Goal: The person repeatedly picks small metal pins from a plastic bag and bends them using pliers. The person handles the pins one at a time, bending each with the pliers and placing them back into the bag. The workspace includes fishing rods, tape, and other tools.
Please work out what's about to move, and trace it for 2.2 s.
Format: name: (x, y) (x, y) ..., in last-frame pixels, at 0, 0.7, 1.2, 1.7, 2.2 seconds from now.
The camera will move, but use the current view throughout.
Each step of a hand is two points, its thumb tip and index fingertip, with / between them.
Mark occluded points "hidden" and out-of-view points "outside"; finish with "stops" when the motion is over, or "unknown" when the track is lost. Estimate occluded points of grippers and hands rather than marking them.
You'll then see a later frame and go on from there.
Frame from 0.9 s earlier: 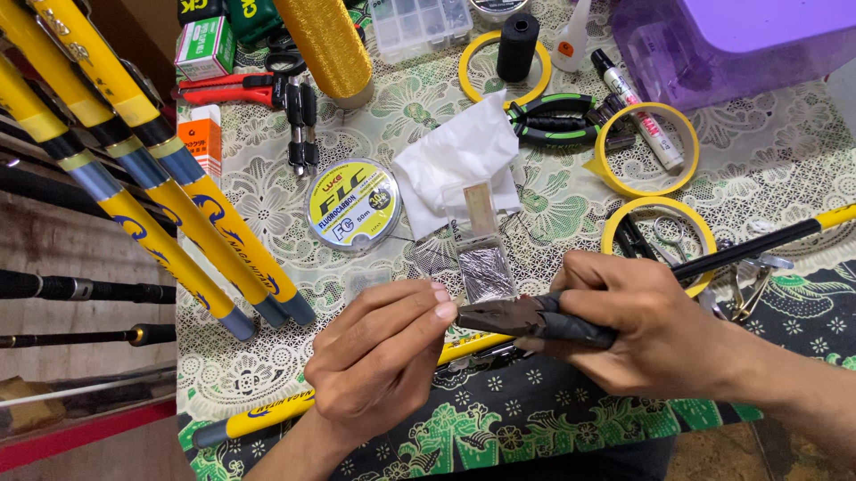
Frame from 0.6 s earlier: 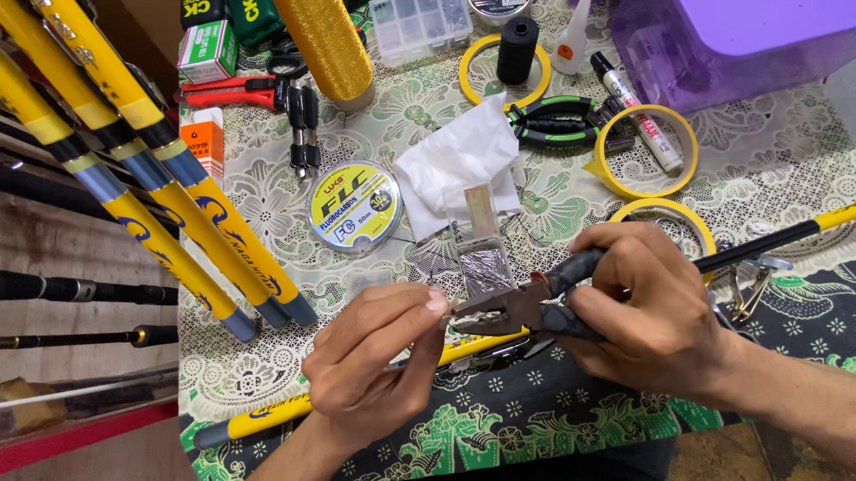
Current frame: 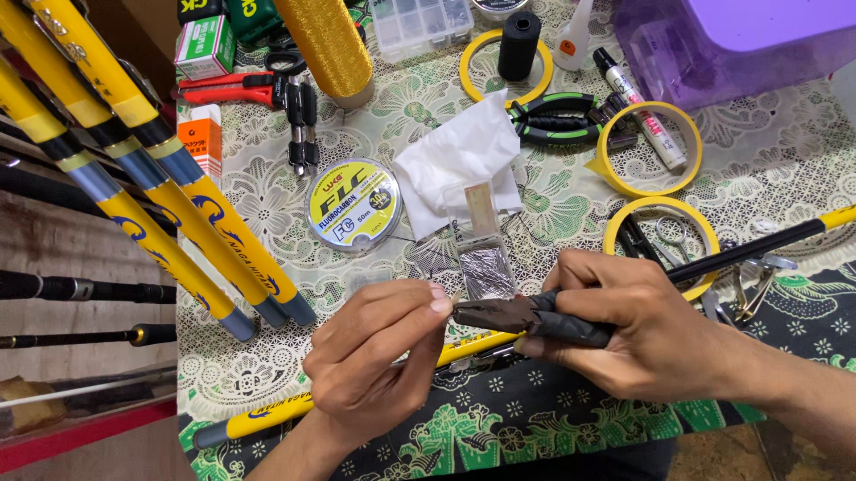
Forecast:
black-handled pliers: (530, 317) (533, 313) (535, 313) (540, 303) (571, 267)
small metal pin: (453, 307) (457, 305) (462, 303) (464, 283) hidden
left hand: (441, 305)/(446, 305) (443, 306)/(451, 302) (449, 307)/(452, 305) (443, 294)/(454, 285) (478, 308)/(499, 289)
right hand: (523, 351)/(573, 340) (524, 348)/(574, 338) (523, 351)/(582, 320) (562, 311)/(536, 302) (588, 274)/(562, 270)

